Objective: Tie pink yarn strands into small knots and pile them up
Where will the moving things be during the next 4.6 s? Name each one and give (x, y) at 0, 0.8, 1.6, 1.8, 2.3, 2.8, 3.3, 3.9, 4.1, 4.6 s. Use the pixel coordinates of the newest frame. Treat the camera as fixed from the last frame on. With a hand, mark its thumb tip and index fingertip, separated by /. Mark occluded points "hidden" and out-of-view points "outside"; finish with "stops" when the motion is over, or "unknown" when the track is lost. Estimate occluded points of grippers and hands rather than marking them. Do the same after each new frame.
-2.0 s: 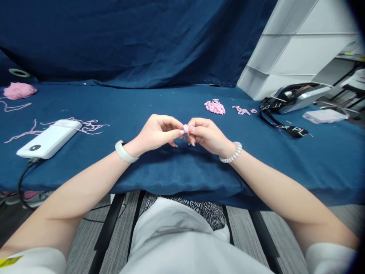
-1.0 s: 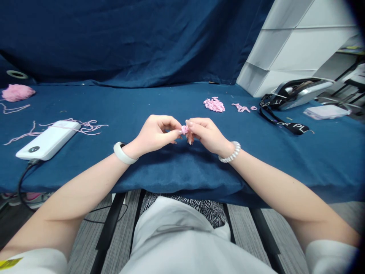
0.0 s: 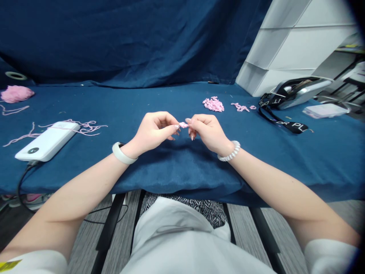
left hand: (181, 128)/(178, 129) (182, 129)/(178, 130) (181, 128)/(180, 126) (179, 127)/(180, 128) (181, 127)/(180, 126) (180, 127)/(178, 129) (180, 125)/(181, 126) (182, 128)/(185, 130) (175, 122)/(176, 120) (179, 127)/(184, 126)
right hand: (184, 120)/(191, 134) (180, 128)/(179, 127) (179, 125)/(183, 127) (179, 124)/(183, 126) (181, 124)/(182, 127) (186, 122)/(183, 125) (187, 123)/(183, 125) (183, 123)/(181, 126) (179, 122)/(183, 125) (182, 126)/(184, 128)

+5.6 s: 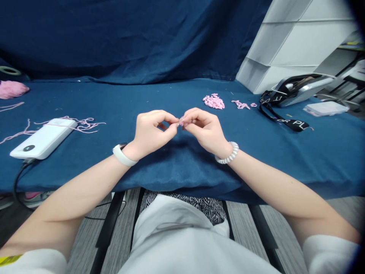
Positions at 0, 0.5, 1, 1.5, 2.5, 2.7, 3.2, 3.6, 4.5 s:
left hand: (176, 124)/(178, 125) (175, 122)/(175, 118) (179, 126)/(181, 123) (178, 125)/(179, 125) (181, 123)/(180, 121) (180, 123)/(179, 123) (177, 120)/(176, 121) (175, 118)/(175, 118) (178, 122)/(177, 122)
right hand: (181, 124)/(184, 124) (182, 123)/(183, 120) (182, 124)/(188, 122) (181, 124)/(187, 122) (182, 124)/(188, 123) (182, 124)/(187, 124) (183, 119)/(189, 111) (187, 116)/(186, 112) (184, 126)/(186, 124)

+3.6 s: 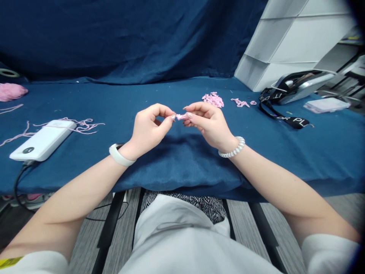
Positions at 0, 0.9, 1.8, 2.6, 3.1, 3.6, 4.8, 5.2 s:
left hand: (173, 117)/(174, 118) (176, 121)/(176, 122) (173, 116)/(172, 116) (180, 119)/(178, 122) (180, 118)/(175, 125) (184, 118)/(177, 126) (185, 123)/(180, 129) (183, 120)/(177, 128)
right hand: (185, 115)/(185, 111) (182, 125)/(184, 123) (179, 121)/(180, 116) (180, 120)/(178, 110) (181, 115)/(179, 109) (179, 122)/(179, 113) (176, 127)/(176, 125) (178, 125)/(179, 129)

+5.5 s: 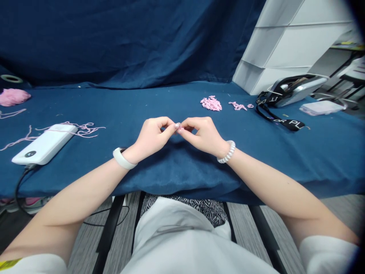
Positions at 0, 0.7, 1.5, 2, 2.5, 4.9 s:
small pink yarn knot: (178, 126) (203, 101) hidden hidden hidden hidden
left hand: (180, 125)/(176, 134) (175, 121)/(175, 114) (115, 111)/(112, 114) unknown
right hand: (179, 130)/(179, 135) (202, 105)/(204, 108) (221, 101)/(232, 90) (223, 101)/(229, 96) (221, 103)/(226, 98) (220, 104)/(223, 102)

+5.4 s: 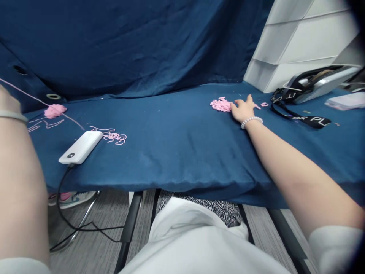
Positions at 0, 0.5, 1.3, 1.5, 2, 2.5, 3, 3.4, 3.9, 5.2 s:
pink yarn strand: hidden (165, 78) (197, 113) (193, 109) (195, 115) (196, 112) (200, 111) (201, 113) (202, 124) (197, 134)
right hand: (231, 104)/(235, 101) (220, 97)/(223, 90) (205, 115)/(210, 123) (206, 118)/(210, 124) (221, 117)/(225, 123) (245, 83)/(242, 101) (257, 72)/(255, 92) (237, 89)/(241, 101) (226, 100)/(230, 105) (205, 113)/(203, 100)

